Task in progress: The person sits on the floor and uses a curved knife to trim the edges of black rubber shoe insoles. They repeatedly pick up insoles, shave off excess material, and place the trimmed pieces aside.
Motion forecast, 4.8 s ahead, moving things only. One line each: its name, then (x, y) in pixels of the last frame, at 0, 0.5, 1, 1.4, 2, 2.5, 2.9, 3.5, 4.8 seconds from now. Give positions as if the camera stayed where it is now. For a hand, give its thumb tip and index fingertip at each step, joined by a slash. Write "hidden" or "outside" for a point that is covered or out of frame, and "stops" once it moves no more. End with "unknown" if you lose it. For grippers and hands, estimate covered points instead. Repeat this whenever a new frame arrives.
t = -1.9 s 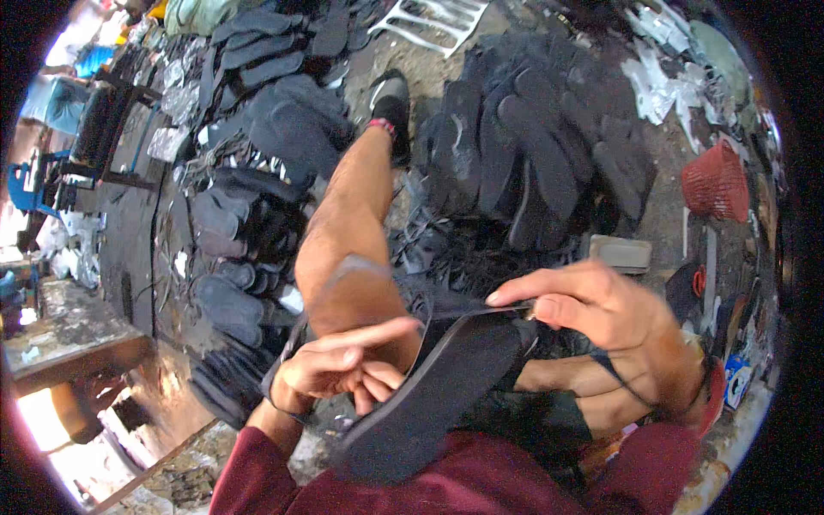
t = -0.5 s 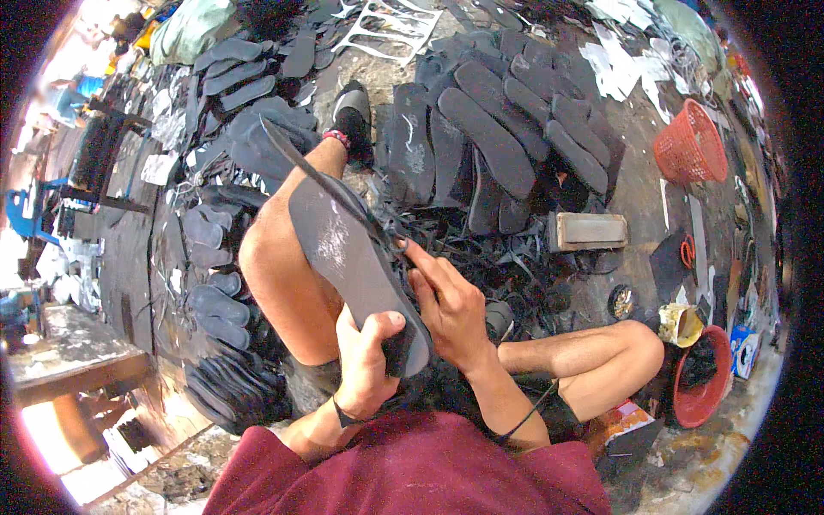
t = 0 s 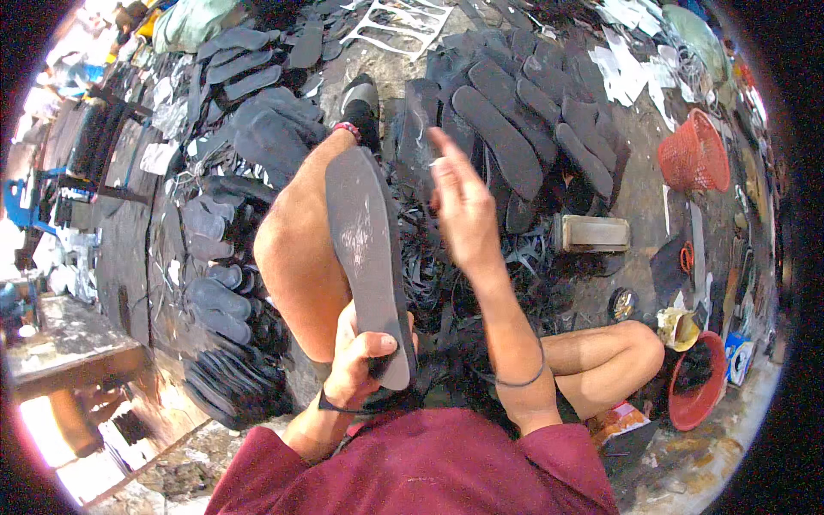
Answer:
curved knife with wooden handle: (425, 135) (618, 173) (541, 155) outside (446, 38) (521, 131) (627, 49) (671, 119) (628, 238)
black rubber insole: (369, 264) (497, 209) (211, 289) (241, 121) (161, 168) (213, 294) (215, 285) stops
black rubber insole with white streak: (498, 142) (498, 142) (498, 142) (498, 142) (498, 142) (498, 142) (473, 92) (597, 168) (481, 186)
black rubber insole: (514, 109) (514, 109) (514, 109) (514, 109) (514, 109) (514, 109) (536, 107) (613, 164) (536, 171)
left hand: (387, 337)/(401, 311) (485, 308)/(438, 231) (211, 337)/(201, 322) (146, 232)/(200, 210) (129, 265)/(164, 233) (223, 305)/(205, 307) (561, 384)/(597, 348) (443, 294)/(437, 270) (460, 238)/(453, 198)
right hand: (440, 165)/(437, 138) (523, 224)/(537, 200) (525, 178)/(537, 172) (303, 131)/(331, 101) (432, 140)/(439, 133) (501, 153)/(526, 127) (551, 116)/(580, 128) (621, 168)/(636, 176) (525, 260)/(544, 293)

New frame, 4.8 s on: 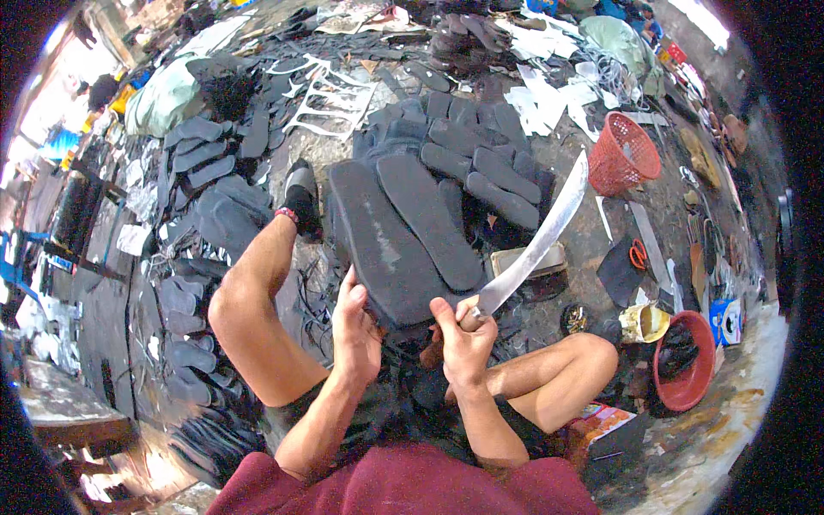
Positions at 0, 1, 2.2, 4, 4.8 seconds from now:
curved knife with wooden handle: (530, 255) (394, 362) (298, 206) (350, 355) (260, 337)
black rubber insole with white streak: (376, 245) (304, 305) (315, 323) (288, 385) (309, 401)
black rubber insole: (431, 221) (352, 252) (403, 240) stops
left hand: (365, 288)/(364, 258) (311, 315)/(295, 304) (330, 360)/(309, 335) (266, 346)/(283, 339) (316, 367)/(325, 352)
right hand: (436, 299)/(460, 323) (422, 389)/(420, 368) (321, 240)/(323, 221) (393, 387)/(382, 369) (327, 314)/(309, 300)

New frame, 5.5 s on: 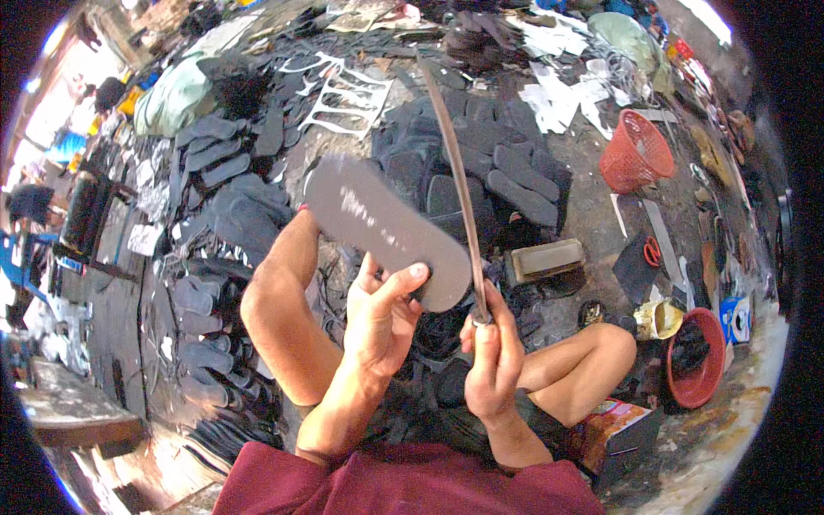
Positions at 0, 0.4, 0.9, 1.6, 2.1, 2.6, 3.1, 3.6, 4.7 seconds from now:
curved knife with wooden handle: (463, 206) (436, 325) (411, 353) (344, 271) (398, 351) (294, 338) (452, 170) (424, 300) (579, 259)
black rubber insole with white streak: (384, 232) (347, 275) (325, 299) (329, 339) (330, 384) (347, 394) (321, 350) (338, 261) hidden
black rubber insole: (457, 229) (457, 229) (457, 229) (457, 229) (457, 229) (457, 229) (457, 229) (457, 229) (426, 252)
left hand: (418, 266)/(398, 234) (383, 316)/(368, 282) (328, 312)/(348, 313) (333, 351)/(327, 330) (307, 344)/(324, 334) (355, 360)/(363, 346) (320, 402)/(330, 301) (364, 292)/(363, 267) (409, 333)/(414, 299)
right hand: (484, 324)/(484, 284) (477, 375)/(484, 337) (478, 384)/(465, 368) (359, 293)/(341, 267) (453, 375)/(440, 355) (402, 321)/(347, 299) (471, 316)/(461, 280) (486, 374)/(483, 346) (535, 294)/(532, 293)

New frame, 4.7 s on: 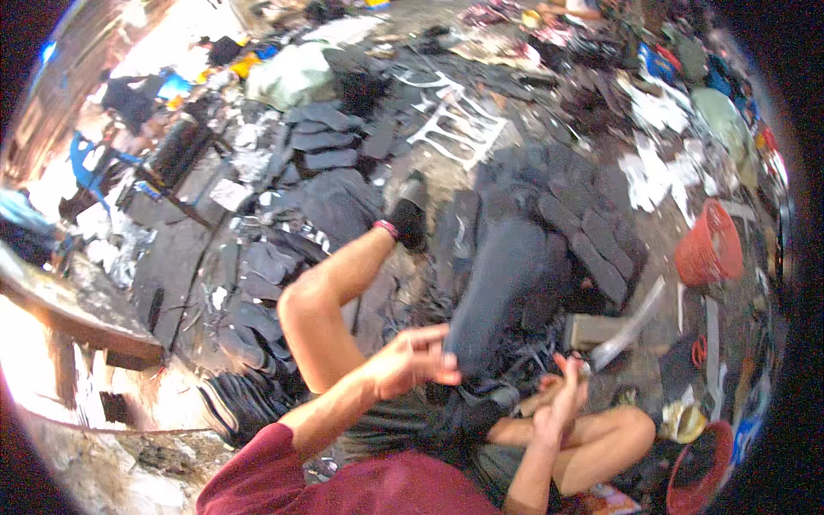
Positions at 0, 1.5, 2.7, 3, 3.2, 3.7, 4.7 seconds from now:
curved knife with wooden handle: (624, 335) (448, 380) (370, 336) (350, 325) (344, 338) (479, 279) (417, 309)
black rubber insole: (493, 294) (393, 355) (380, 410) (387, 418) (402, 424) (409, 276) (392, 313)
left hand: (457, 361)/(470, 333) (384, 321)/(384, 311) (368, 347)/(379, 339) (386, 357)/(392, 346) (391, 368)/(408, 355) (422, 280)/(428, 269) (406, 339)/(409, 331)
right hand: (577, 358)/(574, 356) (504, 427)/(495, 410) (458, 379)/(445, 353) (428, 332)/(410, 310) (423, 326)/(408, 315) (494, 378)/(540, 342) (450, 361)/(454, 338)

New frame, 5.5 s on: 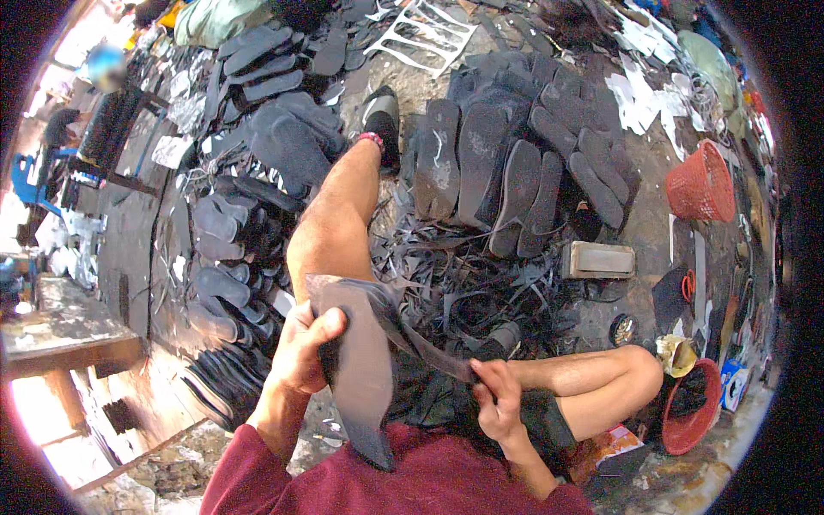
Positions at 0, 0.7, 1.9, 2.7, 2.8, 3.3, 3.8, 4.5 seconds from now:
curved knife with wooden handle: (425, 350) (335, 323) (392, 251) (554, 216) (581, 204) (644, 273) (607, 246) (619, 242)
black rubber insole: (358, 367) (402, 394) (378, 281) (453, 270) (480, 246) (292, 19) (327, 41) (327, 41)
left hand: (333, 317)/(349, 301) (404, 363)/(408, 329) (428, 332)/(418, 297) (424, 263)/(406, 226) (439, 330)/(450, 295) (256, 54)/(267, 47) (512, 200)/(487, 152) (561, 192)/(555, 156)
right hand: (469, 386)/(470, 360) (458, 324)/(421, 301) (476, 316)/(465, 292) (498, 284)/(519, 251) (519, 264)/(542, 231) (592, 314)/(614, 292) (576, 308)/(597, 285) (571, 300)/(586, 282)

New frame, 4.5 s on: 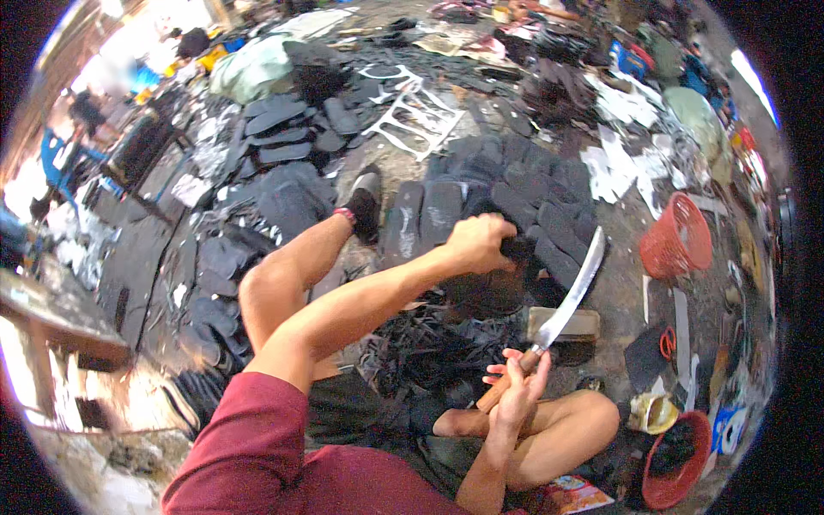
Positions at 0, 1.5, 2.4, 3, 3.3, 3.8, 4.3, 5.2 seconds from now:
curved knife with wooden handle: (566, 303) (401, 371) (377, 290) (338, 355) (341, 332) (287, 328) (437, 271) (460, 292)
black rubber insole with white patch: (470, 277) (336, 293) (341, 289) (315, 397) (325, 394) (330, 398) (358, 295) (385, 291)
black rubber insole with white patch: (502, 277) (391, 269) (403, 273) (381, 387) (403, 384) (437, 356) hidden hidden
left hand: (510, 260)/(506, 229) (344, 302)/(336, 290) (353, 310)/(345, 297) (298, 340)/(316, 330) (322, 355)/(331, 342) (340, 376)/(352, 367) (355, 364)/(362, 309) (409, 339)/(416, 319)
right hand: (515, 357)/(535, 342) (422, 386)/(422, 362) (387, 304)/(395, 278) (426, 403)/(431, 367) (428, 414)/(435, 383) (399, 343)/(380, 314) (452, 376)/(456, 347) (463, 397)/(462, 369)

